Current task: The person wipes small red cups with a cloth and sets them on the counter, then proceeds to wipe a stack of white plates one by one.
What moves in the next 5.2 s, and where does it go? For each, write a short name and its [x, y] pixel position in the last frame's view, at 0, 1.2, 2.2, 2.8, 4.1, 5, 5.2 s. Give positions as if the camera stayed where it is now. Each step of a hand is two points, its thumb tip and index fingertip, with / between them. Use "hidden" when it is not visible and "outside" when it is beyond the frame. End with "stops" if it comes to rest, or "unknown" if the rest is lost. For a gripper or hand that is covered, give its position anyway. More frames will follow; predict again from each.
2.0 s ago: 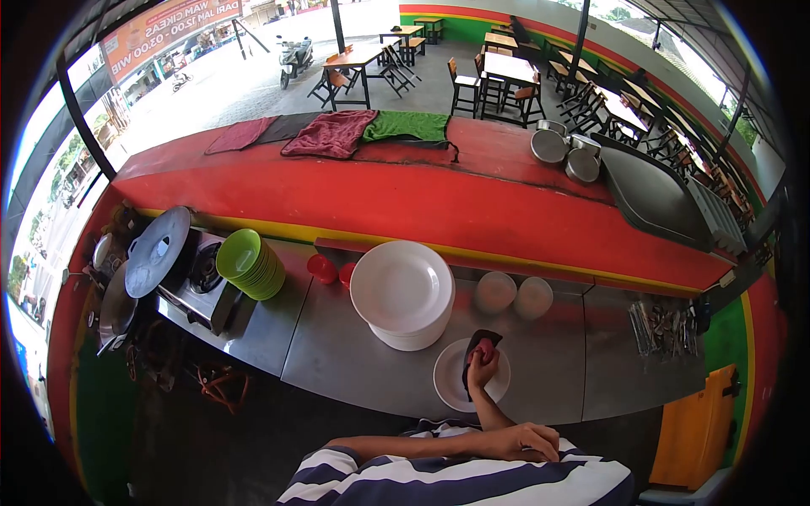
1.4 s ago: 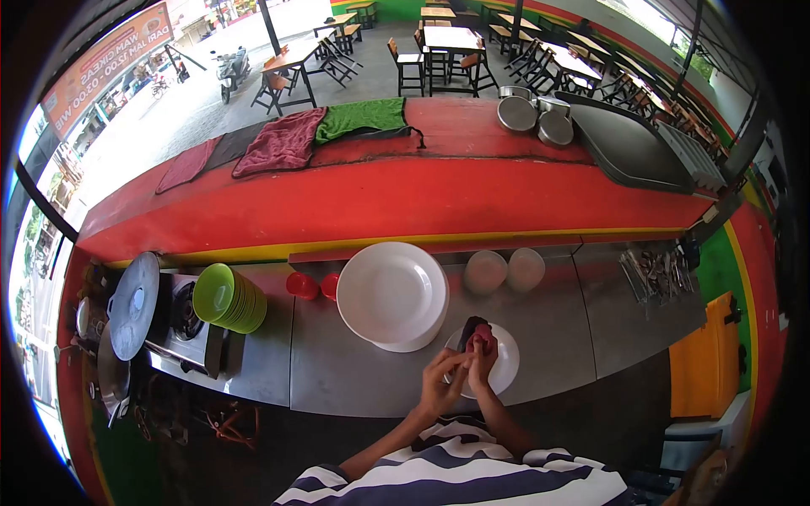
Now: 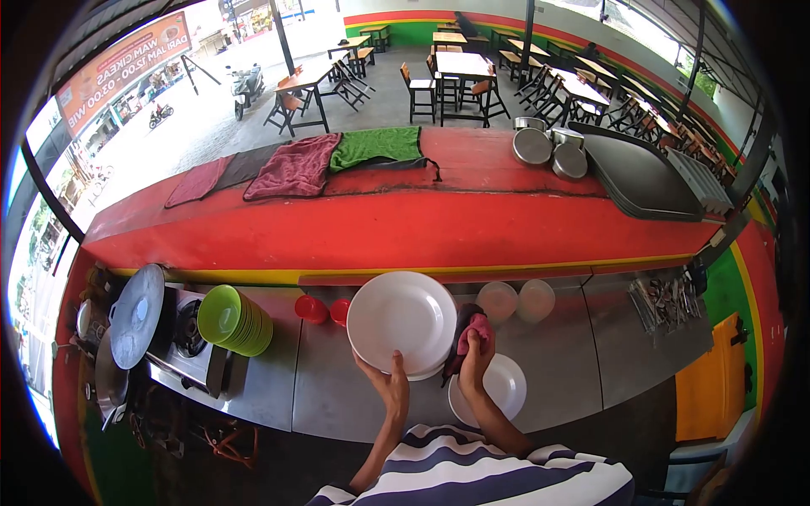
pink and black cloth: [472, 334] [429, 332] [422, 400] [443, 408] [484, 381] [538, 366] [578, 394]
white plate: [401, 323] [433, 339] [413, 386] [440, 389] [463, 417] [537, 401] [548, 402]
left hand: [397, 352]/[356, 343] [387, 367]/[390, 351] [364, 414]/[365, 391] [398, 414]/[398, 394] [389, 427]/[399, 399] [497, 436]/[500, 411] [527, 435]/[526, 417]
right hand: [473, 328]/[477, 320] [423, 365]/[427, 331] [428, 429]/[420, 405] [442, 437]/[439, 410] [514, 387]/[451, 378] [549, 409]/[536, 387] [582, 445]/[573, 425]

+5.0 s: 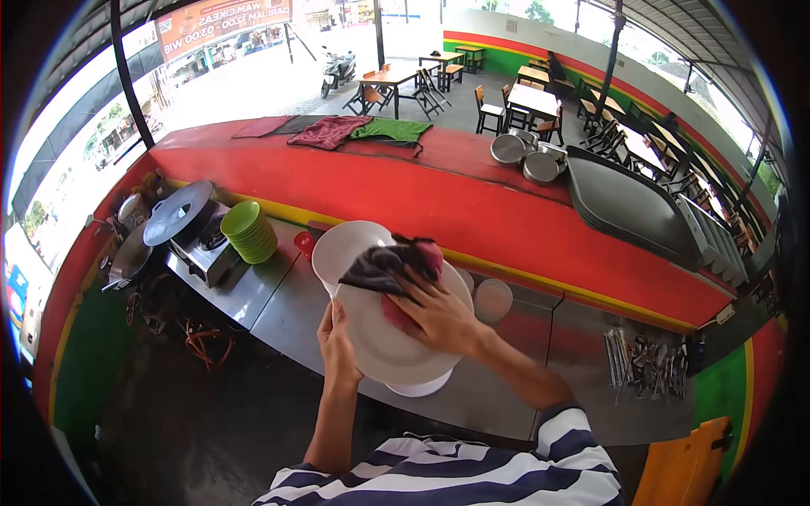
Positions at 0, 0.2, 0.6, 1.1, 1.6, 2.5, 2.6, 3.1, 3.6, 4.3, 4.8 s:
pink and black cloth: [397, 272] [454, 350] [475, 376] [494, 357] [483, 387] [541, 368] [541, 365] [498, 359] [487, 361] [499, 347] [510, 365]
white plate: [402, 323] [431, 349] [489, 391] [463, 374] [451, 370] [480, 381] [481, 386] [478, 398] [451, 345] [475, 368] [484, 367]
left hand: [335, 299]/[353, 291] [377, 344]/[390, 335] [431, 382]/[450, 382] [418, 363]/[428, 362] [397, 379]/[409, 369] [426, 374]/[431, 375] [429, 376]/[433, 380] [457, 373]/[450, 381] [396, 369]/[422, 379] [444, 372]/[453, 391] [438, 373]/[445, 399]
right hand: [403, 327]/[390, 290] [444, 413]/[437, 378] [452, 431]/[451, 384] [464, 403]/[480, 354] [466, 435]/[459, 412] [528, 376]/[536, 352] [523, 389]/[535, 359] [486, 393]/[500, 355] [464, 410]/[477, 371] [480, 389]/[482, 355] [493, 394]/[507, 359]

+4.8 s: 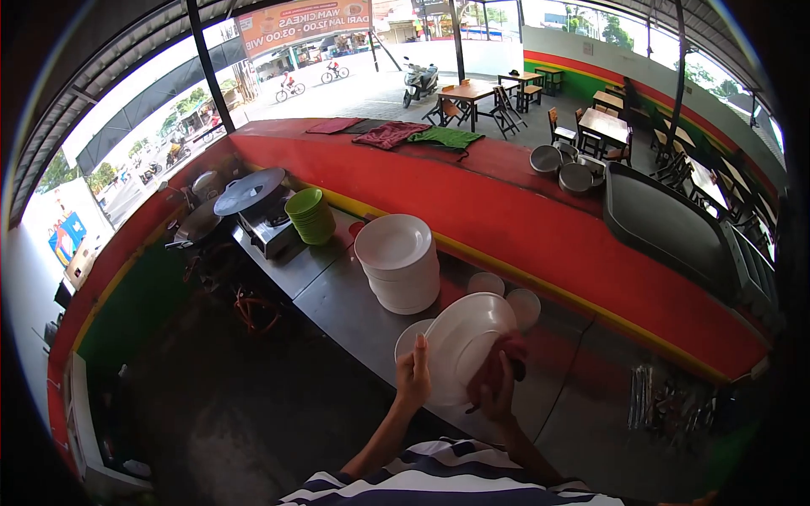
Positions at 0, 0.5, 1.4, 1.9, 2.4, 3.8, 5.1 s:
pink and black cloth: [501, 361] [502, 351] [557, 403] [535, 360] [478, 379] [473, 364] [431, 287]
white plate: [466, 348] [477, 393] [516, 394] [487, 388] [441, 360] [432, 348] [420, 342]
left hand: [418, 339]/[423, 371] [469, 373]/[465, 384] [466, 390]/[489, 400] [446, 385]/[450, 382] [411, 366]/[406, 363] [407, 351]/[399, 371] [358, 255]/[353, 255]
right hand: [478, 385]/[501, 354] [500, 360]/[501, 339] [578, 387]/[562, 385] [554, 361]/[529, 351] [480, 367]/[485, 362] [462, 359]/[474, 353] [451, 278]/[449, 273]

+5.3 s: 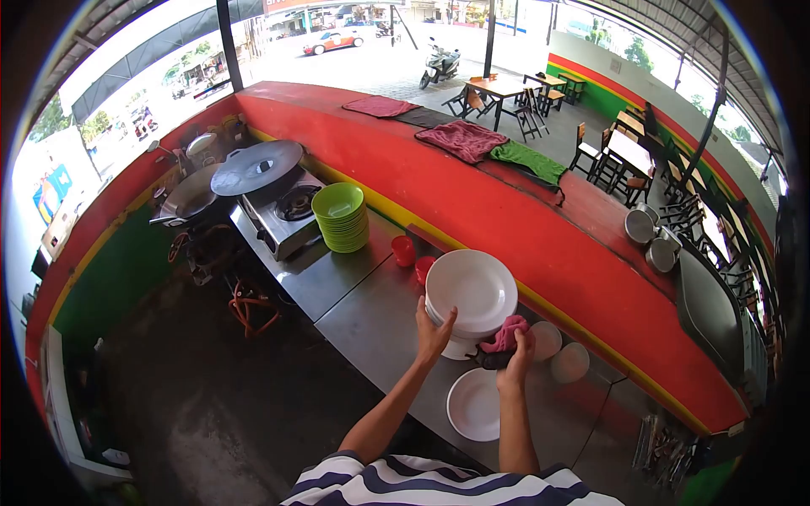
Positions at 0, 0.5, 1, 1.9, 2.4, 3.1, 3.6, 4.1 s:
pink and black cloth: [502, 342] [462, 393] [478, 394] [509, 431] [530, 460] [537, 468] [516, 488] [515, 491]
white plate: [471, 290] [469, 295] [443, 285] [492, 416] [515, 474] [515, 476] [516, 470] [497, 483]
left hand: [453, 310]/[423, 298] [441, 311]/[419, 292] [408, 295]/[403, 283] [458, 443]/[467, 430] [487, 484]/[494, 472] [490, 493]/[494, 480] [493, 484]/[499, 472] [470, 503]/[479, 489]
right hand: [518, 331]/[519, 322] [488, 381]/[480, 373] [504, 385]/[498, 375] [489, 455]/[512, 414] [505, 480]/[524, 443] [513, 488]/[535, 452] outside/[498, 480] outside/[510, 483]

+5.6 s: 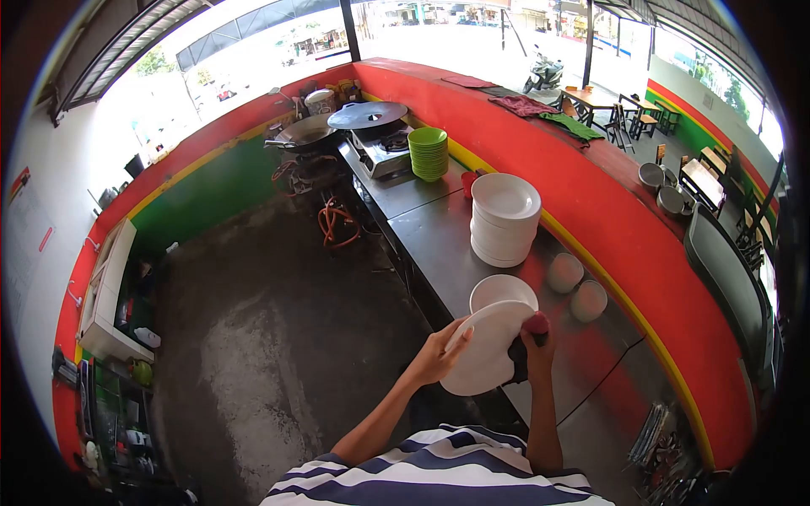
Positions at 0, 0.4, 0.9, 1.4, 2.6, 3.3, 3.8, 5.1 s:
pink and black cloth: [533, 333] [514, 349] [502, 349] [503, 331] [490, 317] [505, 308] [531, 318] [529, 320]
white plate: [487, 348] [479, 384] [465, 340] [462, 323] [492, 305] [501, 298] [515, 321] [526, 336]
left hand: [468, 330]/[474, 319] [483, 357]/[488, 349] [431, 331]/[436, 316] [423, 310]/[434, 304] [454, 299]/[463, 310] [460, 293]/[472, 308] [474, 307]/[485, 323] [488, 315]/[497, 330]
right hand: [523, 329]/[532, 317] [505, 359]/[512, 336] [505, 342]/[499, 332] [497, 323]/[506, 313] [455, 346]/[473, 308] [468, 334]/[490, 293] [497, 325]/[525, 294] [503, 333]/[520, 303]

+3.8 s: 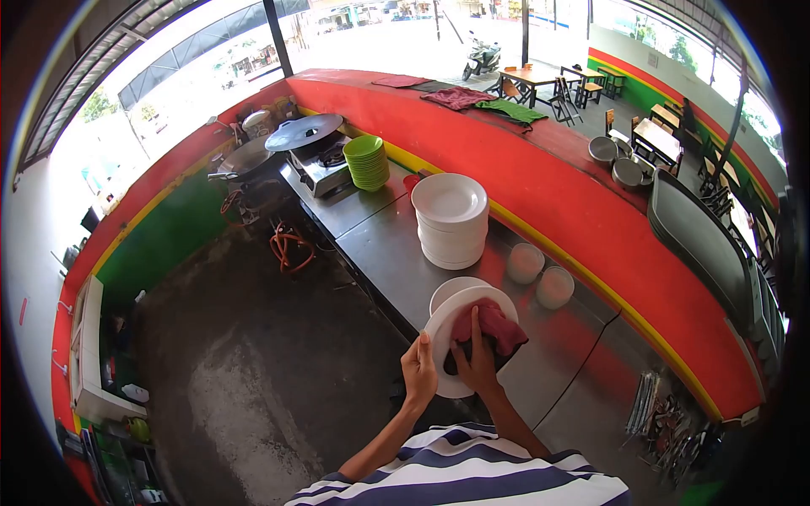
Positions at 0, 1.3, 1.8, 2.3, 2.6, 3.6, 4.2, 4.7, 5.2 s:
pink and black cloth: [487, 331] [486, 333] [476, 296] [464, 282] [505, 286] [479, 279] [490, 288] [456, 284] [477, 295]
white plate: [470, 340] [486, 350] [453, 302] [470, 273] [482, 297] [462, 271] [461, 268] [459, 263] [454, 272]
left hand: [422, 335]/[438, 346] [441, 337]/[455, 348] [411, 282]/[427, 298] [436, 245]/[448, 268] [454, 256]/[461, 284] [434, 237]/[447, 258] [439, 232]/[449, 251] [428, 229]/[445, 244] [435, 249]/[445, 248]
right hand: [453, 345]/[477, 308] [462, 350]/[474, 317] [445, 305]/[471, 274] [427, 291]/[454, 261] [470, 284]/[503, 265] [447, 278]/[478, 258] [462, 291]/[487, 265] [417, 303]/[428, 265] [456, 284]/[482, 274]

